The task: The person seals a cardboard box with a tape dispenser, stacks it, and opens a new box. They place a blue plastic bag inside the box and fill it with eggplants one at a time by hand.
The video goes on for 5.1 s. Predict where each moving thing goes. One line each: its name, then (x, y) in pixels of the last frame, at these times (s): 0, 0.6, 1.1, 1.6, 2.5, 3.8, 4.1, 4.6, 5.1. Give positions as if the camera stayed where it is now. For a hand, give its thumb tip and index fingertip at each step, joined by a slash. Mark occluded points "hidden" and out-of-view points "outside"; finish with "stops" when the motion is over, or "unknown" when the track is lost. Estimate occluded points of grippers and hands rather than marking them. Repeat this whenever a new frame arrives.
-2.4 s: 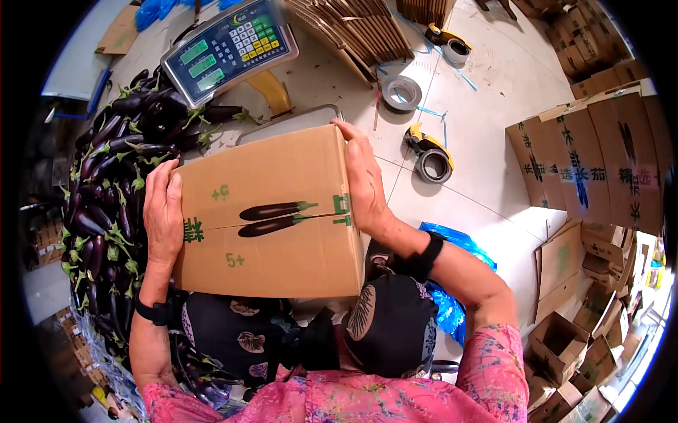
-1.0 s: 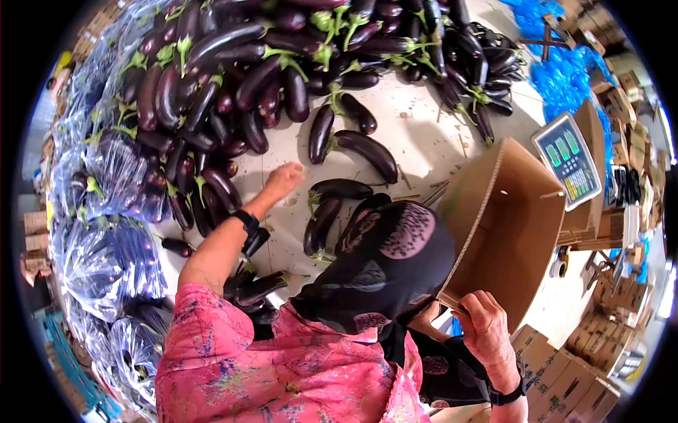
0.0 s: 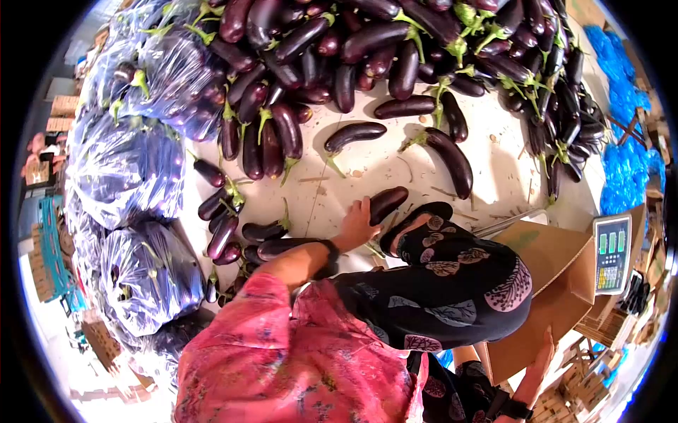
brown cardboard box: (535, 296) (540, 288) (549, 279) (548, 284) (551, 292) hidden (541, 301) (539, 299) (526, 301)
plump curved purple eggplant: (386, 203) (386, 139) stops
short purple eggplant: (209, 172) (209, 172) (209, 172) (209, 172) (256, 172) (236, 217) (229, 230) (219, 232) hidden
short dark eggplant: (214, 204) (214, 204) (218, 202) (215, 227) (215, 227) hidden hidden hidden hidden
left hand: (381, 227)/(369, 199) (259, 169)/(252, 157) (221, 217)/(216, 197) (218, 198)/(209, 192) (241, 173)/(272, 169) (238, 231)/(237, 218) (228, 246)/(221, 221) (348, 279)/(357, 268) (369, 256)/(369, 265)

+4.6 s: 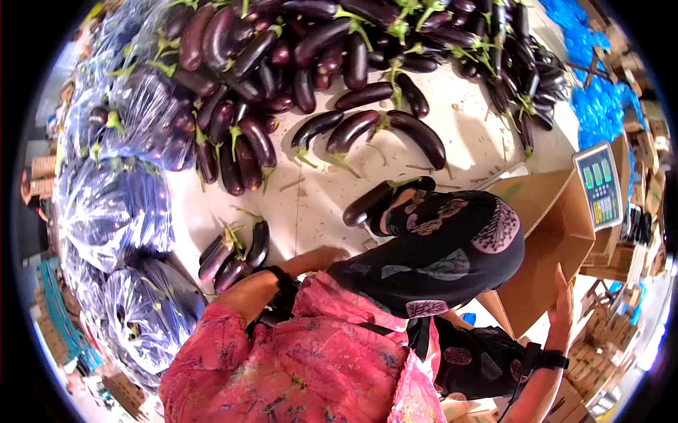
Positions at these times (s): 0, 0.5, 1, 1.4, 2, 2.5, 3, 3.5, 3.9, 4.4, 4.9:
brown cardboard box: (538, 245) (525, 251) (533, 237) (528, 238) (528, 238) (527, 235) (541, 264) (544, 275) (539, 252) (540, 244) (538, 213)
knotted bundle of blue bags: hidden hidden hidden hidden (437, 365) (422, 341) (425, 350) stops
long dark eggplant: hidden hidden hidden hidden (330, 330) (330, 330) (330, 330) (367, 362) outside stops
glossy purple eggplant: hidden hidden hidden hidden hidden hidden (334, 386) (334, 386) (334, 386) (334, 386) (321, 372)
left hand: (345, 270)/(352, 258) (359, 242)/(362, 251) (368, 175)/(364, 180) (461, 150)/(456, 151) (456, 125)/(448, 123) (534, 154)/(526, 149) (561, 188)/(555, 181) (557, 199)/(551, 190) (546, 179)/(538, 170) (539, 173)/(536, 163) (530, 149)/(529, 140)
right hand: (560, 269)/(556, 264) (556, 275)/(550, 273) (571, 268)/(551, 262) (551, 305)/(540, 304) (451, 368)/(457, 377) (418, 346)/(420, 346) (363, 347)/(384, 353) (359, 354)/(361, 366) (350, 390)/(358, 398) (311, 381)/(324, 388) (337, 365)/(330, 370)

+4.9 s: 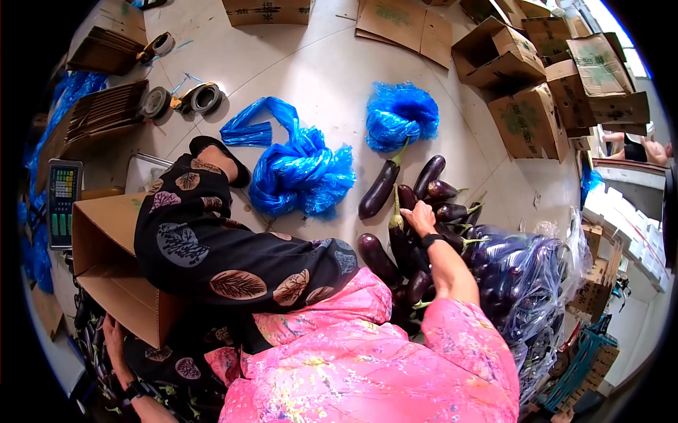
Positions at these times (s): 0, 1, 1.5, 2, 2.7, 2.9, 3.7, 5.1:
glossy purple eggplant: (417, 231) (400, 152) (274, 237) (332, 233) (410, 202) (393, 201) (441, 238) hidden
left hand: (117, 313)/(114, 303) (74, 301)/(71, 285) (236, 259)/(199, 167) (318, 222)/(307, 193) (338, 248)/(341, 224) (353, 257)/(353, 226) unknown
right hand: (403, 211)/(416, 209) (419, 145)/(381, 140) (302, 221)/(253, 192) (348, 219)/(312, 216) (434, 183)/(401, 182) (417, 180)/(379, 180) (392, 237)/(399, 220) (275, 125)/(280, 124)

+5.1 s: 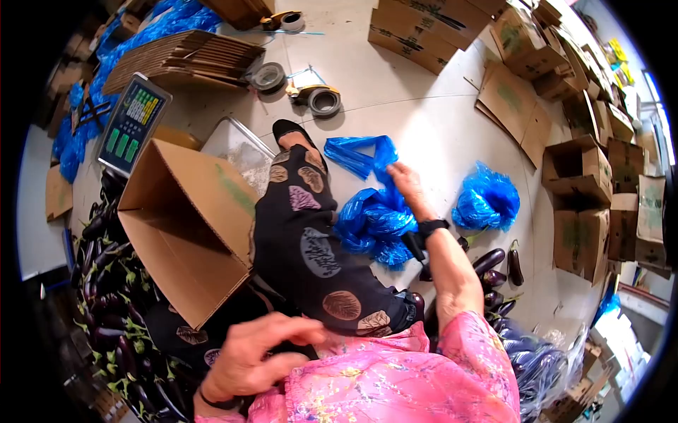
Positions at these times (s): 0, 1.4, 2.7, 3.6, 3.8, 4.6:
blue plastic bag: (366, 154) (182, 209) (143, 245) (138, 221) (138, 217) (148, 202)
left hand: (301, 356)/(314, 322) (165, 264)/(164, 243) (98, 251)/(97, 246) (94, 229)/(97, 217) (92, 233)/(93, 223) (101, 226)/(105, 223)
right hand: (387, 166)/(389, 166) (149, 150)/(160, 141) (112, 257)/(125, 232) (120, 213)/(122, 219) (127, 175)/(126, 182) (141, 134)/(154, 139)

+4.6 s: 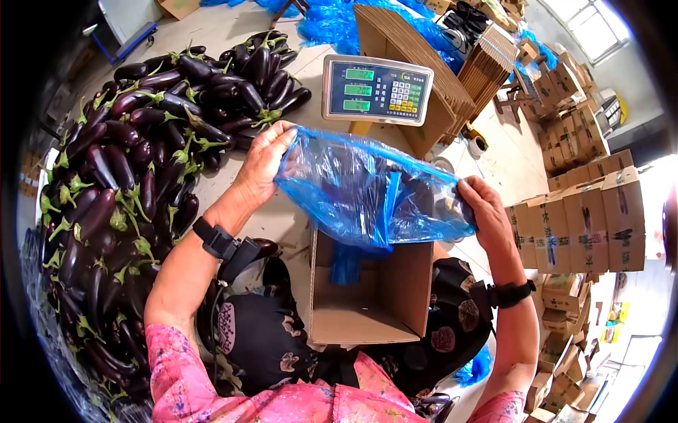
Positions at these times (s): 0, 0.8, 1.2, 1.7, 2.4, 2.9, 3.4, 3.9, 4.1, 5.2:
brown cardboard box: (371, 270) (356, 246) (354, 256) (360, 246) stops
blue plastic bag: (371, 192) (357, 229) (358, 236) (365, 218) (370, 171) (373, 189) (377, 184) (376, 196) (377, 228) (371, 258)
left hand: (296, 128)/(299, 130) (292, 188)/(304, 188) (307, 215)/(313, 211) (268, 188)/(268, 193) (279, 106)/(279, 113) (257, 195)/(256, 190) (310, 179)/(307, 170) (286, 242)/(286, 234) (262, 280)/(260, 273) (256, 309)/(265, 293)
right hand: (464, 180)/(456, 190) (437, 225)/(427, 225) (420, 215)/(400, 216) (482, 202)/(474, 185) (474, 157)/(465, 158) (484, 218)/(488, 214) (395, 210)/(398, 205) (435, 252)/(426, 245) (448, 293)/(441, 286) (394, 367)/(394, 362)

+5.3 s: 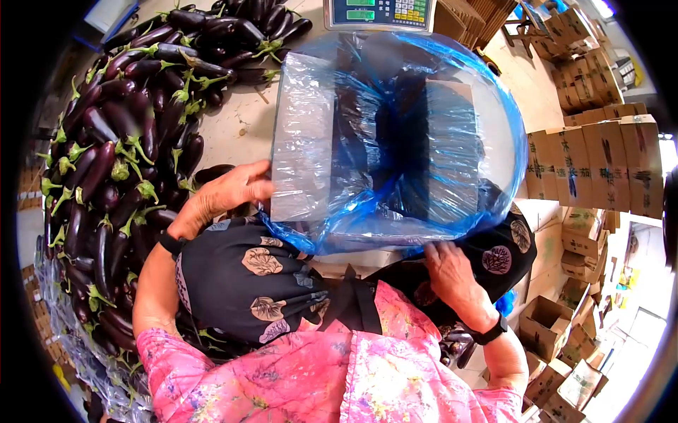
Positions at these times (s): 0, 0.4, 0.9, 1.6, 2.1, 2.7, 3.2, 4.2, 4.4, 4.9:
brown cardboard box: (379, 153) (377, 149) (379, 172) (387, 176) (382, 167) (382, 167) (382, 167) (385, 186) (382, 182) (364, 163)
blue plastic bag: (392, 148) (389, 150) (388, 171) (394, 174) (394, 168) (392, 170) (383, 169) (392, 181) (392, 184) (413, 172)
left hand: (278, 192)/(287, 175) (289, 194)/(300, 183) (289, 215)/(295, 209) (451, 178)/(429, 177) (373, 155)/(365, 152) (365, 187)/(364, 184) (378, 212)/(379, 203) (331, 151)/(332, 105) (330, 151)/(329, 105) (282, 151)/(282, 134)
right hand: (430, 261)/(429, 250) (477, 199)/(486, 184) (470, 155)/(480, 155) (482, 156)/(494, 141) (473, 232)/(477, 215) (467, 256)/(471, 248) (425, 181)/(451, 164) (424, 229)/(442, 218) (386, 201)/(383, 179) (360, 170)/(357, 164)

